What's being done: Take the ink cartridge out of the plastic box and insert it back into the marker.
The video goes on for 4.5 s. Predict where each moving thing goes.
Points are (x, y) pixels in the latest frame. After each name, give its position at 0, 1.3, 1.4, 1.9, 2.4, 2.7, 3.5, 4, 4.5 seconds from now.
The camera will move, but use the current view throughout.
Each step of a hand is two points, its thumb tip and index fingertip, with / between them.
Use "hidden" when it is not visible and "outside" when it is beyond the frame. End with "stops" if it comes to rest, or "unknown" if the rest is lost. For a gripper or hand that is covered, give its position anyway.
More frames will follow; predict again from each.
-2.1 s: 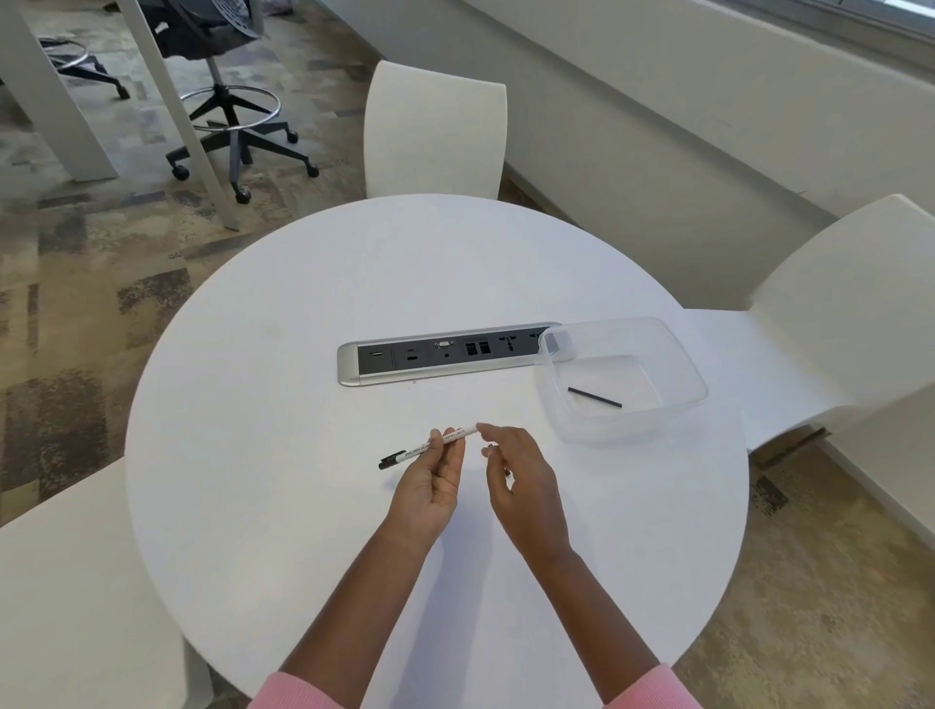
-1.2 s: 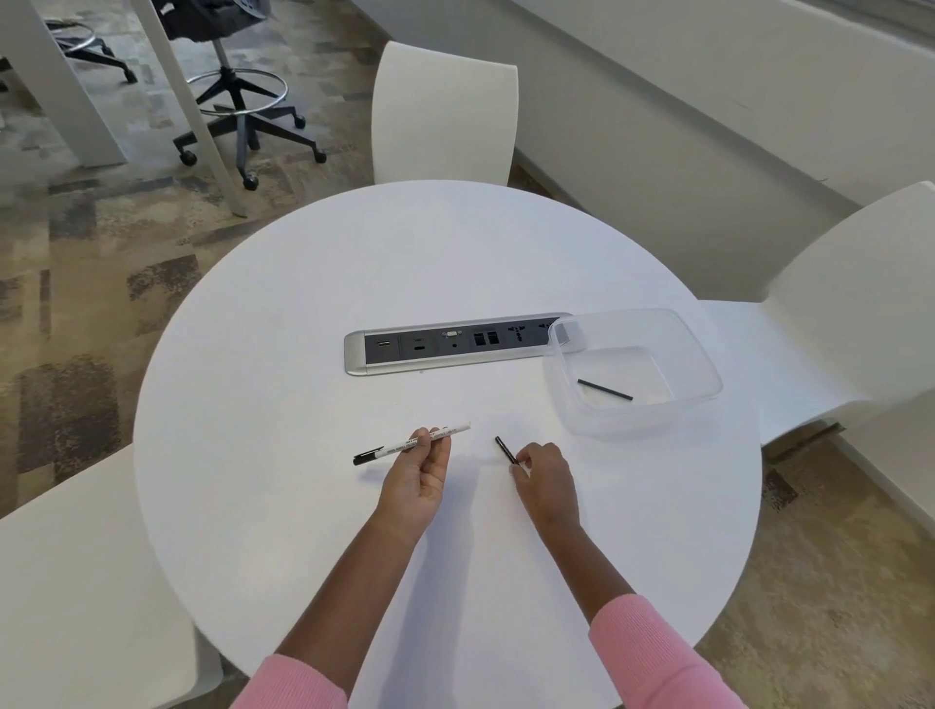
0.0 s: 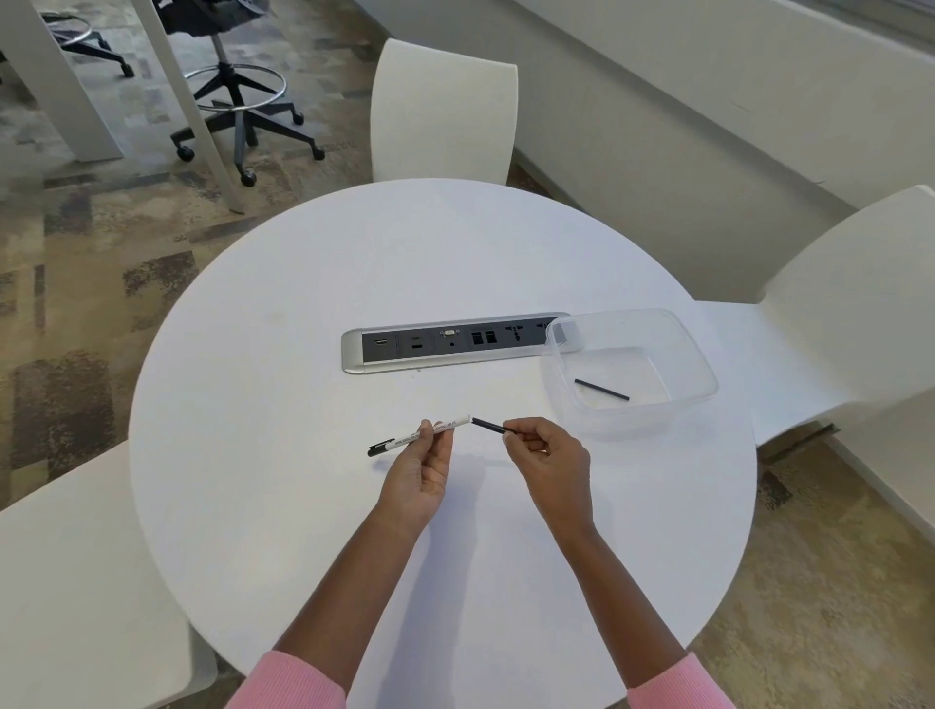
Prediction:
white marker with black cap: (421, 434) (422, 431) (422, 430) (422, 429) (424, 421) (422, 420) (422, 414) stops
left hand: (434, 425)/(433, 426) (439, 425)/(438, 426) (444, 424)/(443, 425) (470, 426)/(475, 426) (472, 421)/(478, 419) stops
right hand: (511, 434)/(504, 427) (512, 428)/(502, 419) (508, 427)/(500, 423) (495, 433)/(493, 425) (504, 428)/(499, 439) (500, 426)/(496, 441) (501, 423)/(487, 457) (498, 423)/(490, 462) (500, 436)/(497, 443)

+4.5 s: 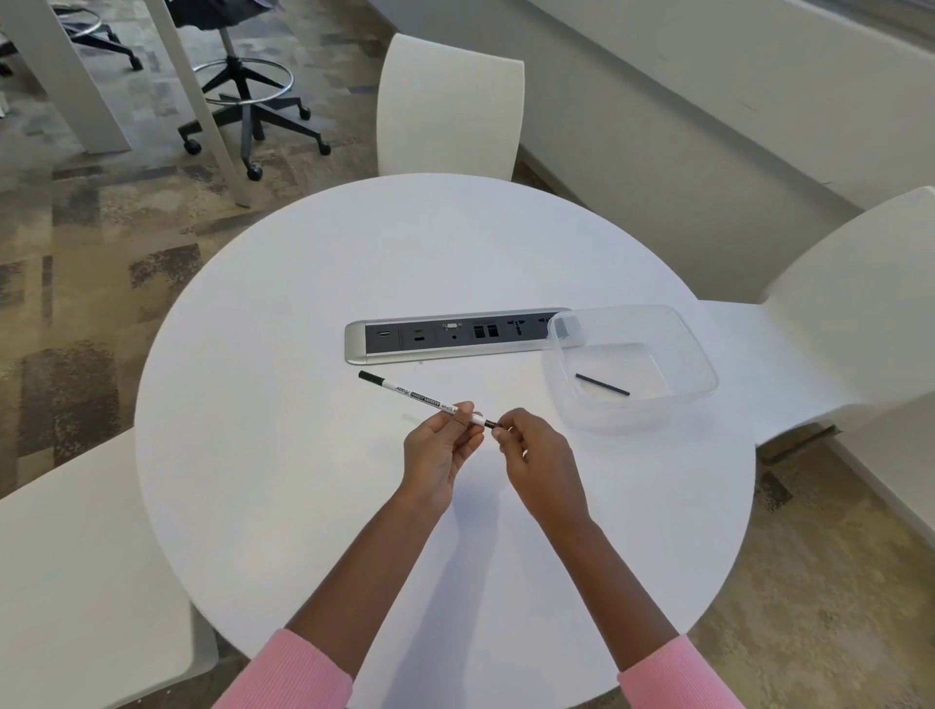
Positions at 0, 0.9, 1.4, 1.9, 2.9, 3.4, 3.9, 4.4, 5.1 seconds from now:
white marker with black cap: (424, 399) (429, 402) (434, 407) (428, 399) (431, 391) (426, 394) (428, 381) (425, 378) (430, 371)
black ink cartridge: (492, 424) (496, 430) (502, 440) (501, 430) (500, 429) (500, 413) stops
left hand: (470, 407)/(476, 408) (478, 413)/(485, 417) (482, 419)/(492, 426) (479, 411)/(486, 414) (481, 409)/(488, 415) (477, 398)/(485, 400) (482, 399)/(489, 400) (475, 394)/(482, 396) (482, 390)/(490, 394)
right hand: (500, 427)/(497, 434) (502, 431)/(506, 455) (504, 431)/(519, 458) (506, 432)/(505, 443) (505, 417)/(500, 451) (509, 417)/(503, 409) (505, 423)/(500, 427) (501, 421)/(495, 410) (511, 416)/(500, 435)

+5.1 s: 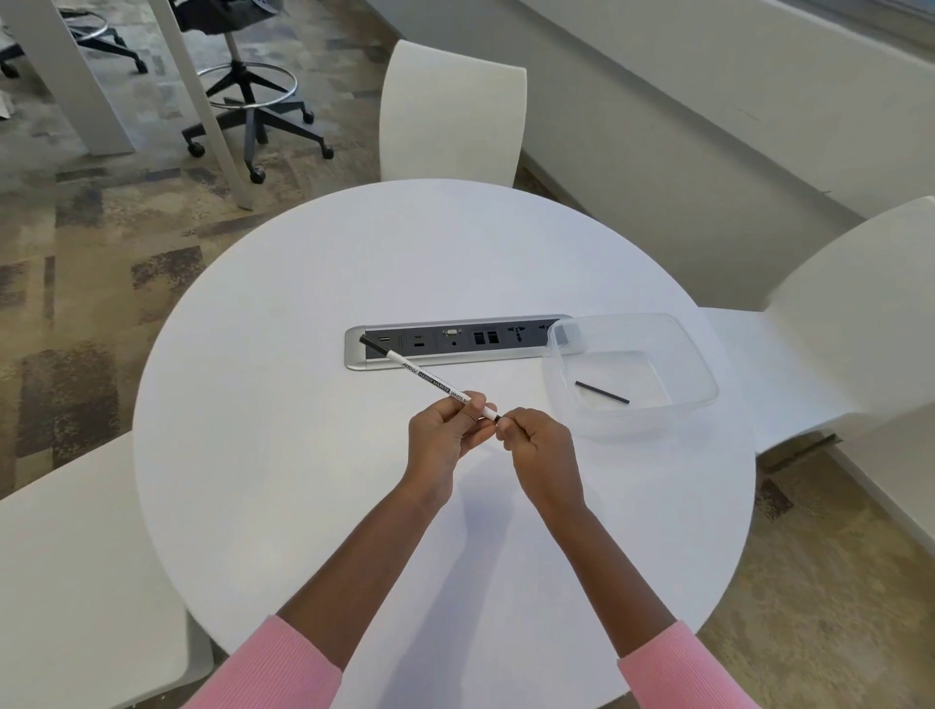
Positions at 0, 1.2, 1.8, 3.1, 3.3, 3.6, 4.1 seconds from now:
white marker with black cap: (430, 379) (434, 377) (426, 379) (451, 396) (473, 411) (475, 417) (471, 423)
black ink cartridge: (497, 418) hidden (496, 416) (488, 461) (482, 484) stops
left hand: (482, 398)/(489, 402) (484, 390)/(494, 395) (476, 392)/(484, 397) (484, 423)/(486, 438) (493, 447)/(480, 471) (479, 445)/(474, 465) (441, 454)/(411, 409)
right hand: (511, 424)/(499, 443) (509, 410)/(503, 440) (507, 403)/(502, 421) (507, 407)/(490, 429) (480, 429)/(474, 438) (474, 435)/(470, 442) (476, 439)/(477, 451)

